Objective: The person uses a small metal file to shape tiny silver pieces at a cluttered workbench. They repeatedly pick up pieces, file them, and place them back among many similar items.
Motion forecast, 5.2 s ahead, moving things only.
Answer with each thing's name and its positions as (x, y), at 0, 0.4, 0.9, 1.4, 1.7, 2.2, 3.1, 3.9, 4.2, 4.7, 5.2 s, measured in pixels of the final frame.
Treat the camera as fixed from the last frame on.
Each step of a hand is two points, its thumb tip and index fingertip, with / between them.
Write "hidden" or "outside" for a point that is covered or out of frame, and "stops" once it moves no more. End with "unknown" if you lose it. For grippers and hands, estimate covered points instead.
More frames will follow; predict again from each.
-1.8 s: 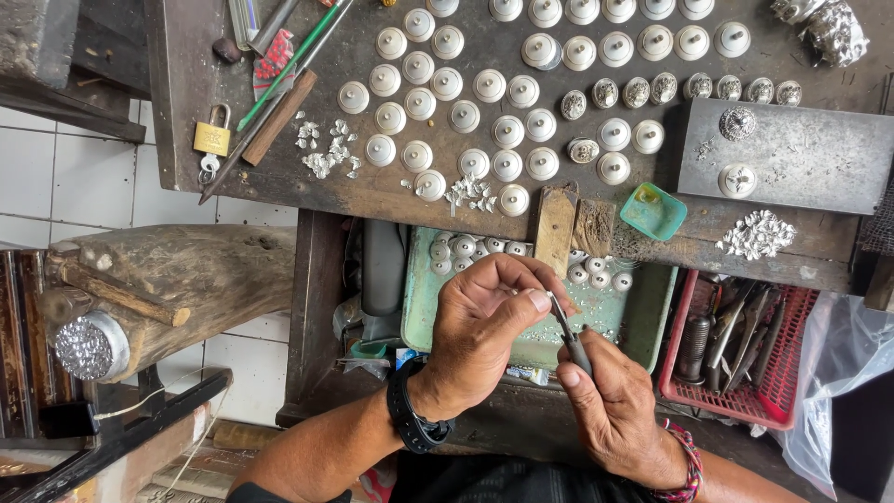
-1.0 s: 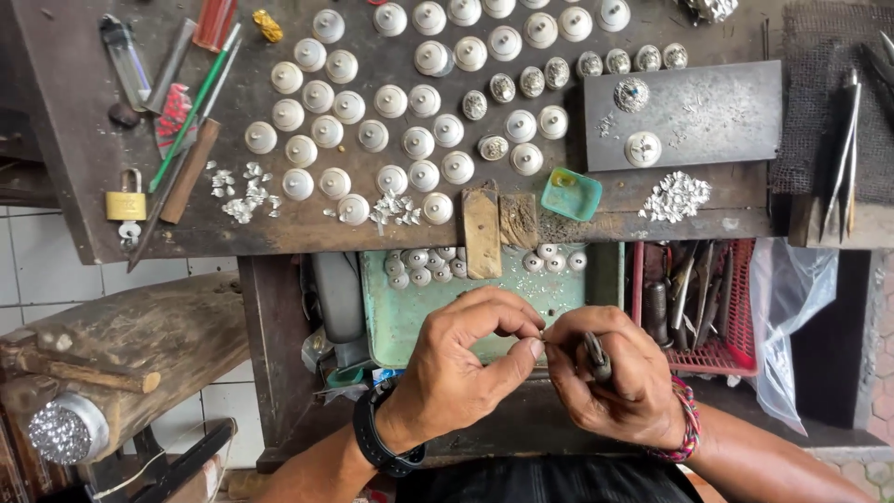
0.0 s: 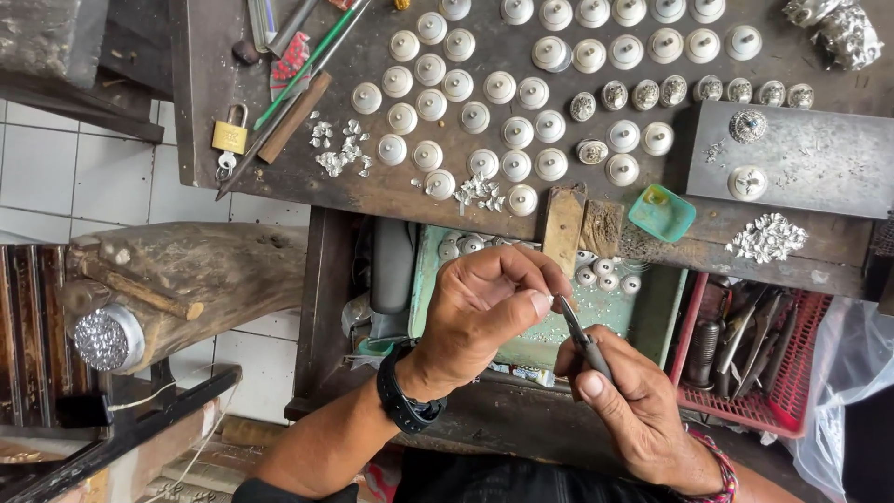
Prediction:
small dark metal snips: (587, 348) (582, 348) (586, 344) (591, 341) (592, 341) (582, 341) (581, 340) (662, 381) (692, 349) outside outside
tiny silver piece: (553, 298) (554, 299) (549, 296) (550, 295) (550, 294) (551, 292) (552, 289) (614, 356) hidden hidden hidden
left hand: (545, 300)/(544, 304) (547, 300)/(542, 306) (543, 298)/(537, 302) (544, 297)/(538, 302) (545, 296)/(539, 301) (546, 295)/(540, 297) (547, 293)/(544, 299) (604, 344)/(604, 346) (620, 360)/(624, 354) (591, 347)/(582, 350) (586, 348)/(571, 355)
right hand: (586, 379)/(569, 385) (580, 377)/(557, 375) (584, 367)/(572, 378) (591, 363)/(595, 379) (590, 363)/(608, 386) (585, 368)/(566, 384) (578, 366)/(569, 369) (626, 362)/(657, 409) (667, 343)/(684, 369) (850, 269)/(852, 285) (841, 267)/(834, 269)

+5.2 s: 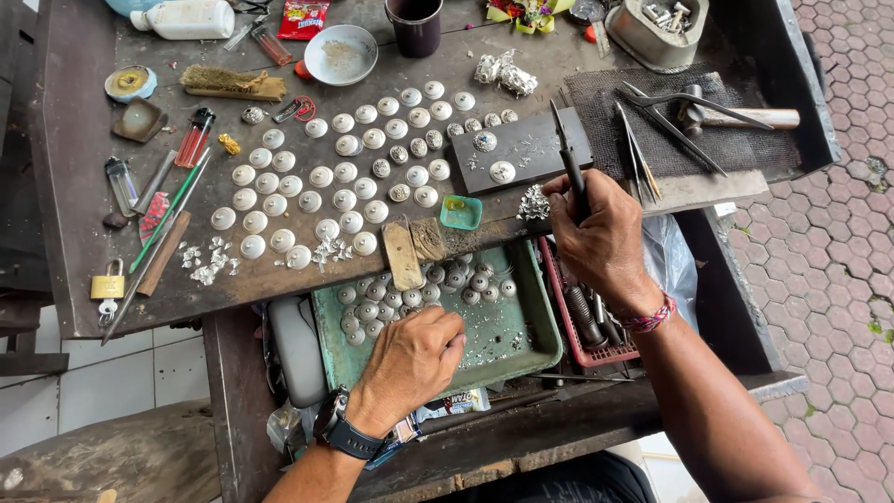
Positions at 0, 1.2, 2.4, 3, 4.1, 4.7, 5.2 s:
small dark metal snips: (568, 159) (542, 214) (528, 227) (514, 237) (485, 300) (475, 278) (436, 321)
tiny silver piece: hidden hidden hidden hidden (460, 316) (451, 316) (378, 294)
left hand: (456, 338)/(445, 348) (334, 271)/(338, 266) (327, 266)/(333, 246) (334, 272)/(334, 263) (460, 319)/(458, 315) (444, 320)/(443, 322) (377, 298)/(373, 300)
right hand: (559, 197)/(553, 199) (521, 225)/(547, 248) (497, 240)/(526, 266) (483, 244)/(509, 263) (463, 309)/(493, 321) (458, 314)/(488, 323) (437, 340)/(434, 354)

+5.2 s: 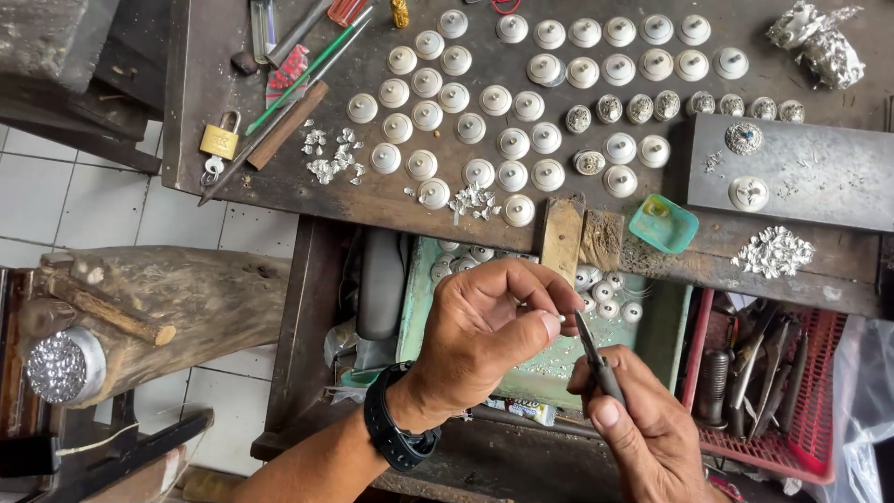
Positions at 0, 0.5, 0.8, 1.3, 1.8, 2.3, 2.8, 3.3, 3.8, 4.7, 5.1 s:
small dark metal snips: (601, 367) (587, 367) (588, 366) (590, 367) (668, 363) (684, 354) (673, 397) (658, 374) (594, 368) (592, 368) (681, 385)
tiny silver piece: (562, 319) (557, 313) (558, 312) (560, 313) (587, 340) (630, 355) (614, 366) (588, 341) (561, 316) (557, 316) (599, 347)
left hand: (556, 321)/(551, 325) (552, 317)/(542, 322) (554, 316)/(545, 320) (557, 314)/(545, 320) (579, 348)/(574, 355) (597, 368)/(594, 373) (607, 364)/(605, 367) (581, 340)/(578, 347) (555, 312)/(549, 319) (554, 309)/(542, 321) (590, 344)/(588, 350)
right hand: (603, 403)/(573, 398) (587, 403)/(571, 412) (589, 399)/(572, 409) (584, 396)/(574, 397) (624, 379)/(639, 398) (632, 359)/(674, 396) (616, 378)/(675, 400) (615, 393)/(647, 412) (598, 399)/(566, 401) (588, 394)/(598, 412) (619, 391)/(669, 425)

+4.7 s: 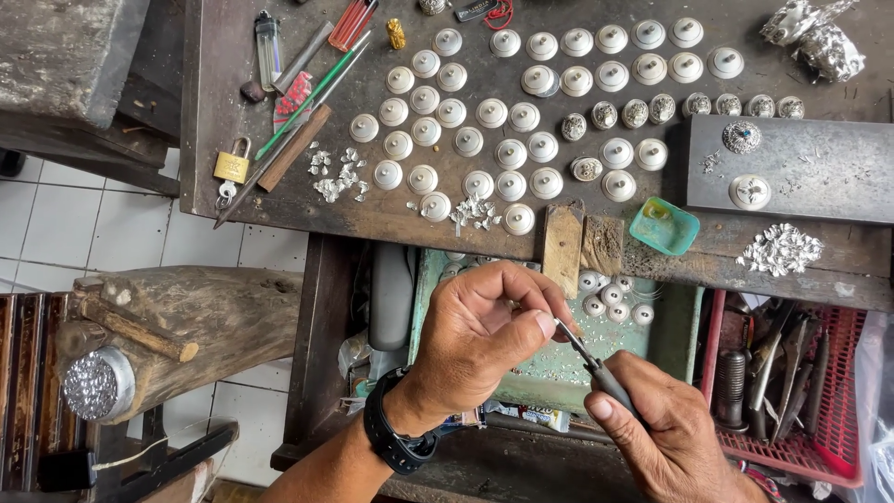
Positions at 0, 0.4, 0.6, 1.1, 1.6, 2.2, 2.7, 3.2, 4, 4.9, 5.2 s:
small dark metal snips: (598, 372) (686, 386) (707, 396) (694, 378) (646, 371) (593, 372) (594, 372) (600, 373) (692, 393) (596, 376) (594, 375)
tiny silver piece: (556, 321) (599, 351) (631, 379) (631, 383) (590, 345) (561, 321) (559, 323) (561, 324) (635, 382) (566, 327) (564, 326)
left hand: (552, 315)/(542, 327) (590, 348)/(589, 354) (623, 376)/(618, 378) (620, 379)/(616, 381) (585, 346)/(579, 354) (555, 324)/(551, 334) (555, 323)/(547, 334) (560, 325)/(550, 335) (624, 378)/(626, 374) (560, 327)/(555, 333) (560, 329)/(553, 334)
right hand: (595, 398)/(607, 416) (624, 395)/(675, 427) (635, 390)/(693, 410) (643, 387)/(689, 419) (633, 407)/(632, 425) (597, 406)/(568, 404) (596, 406)/(574, 408) (601, 407)/(595, 414) (647, 390)/(689, 387) (598, 411)/(570, 407) (595, 411)/(579, 416)

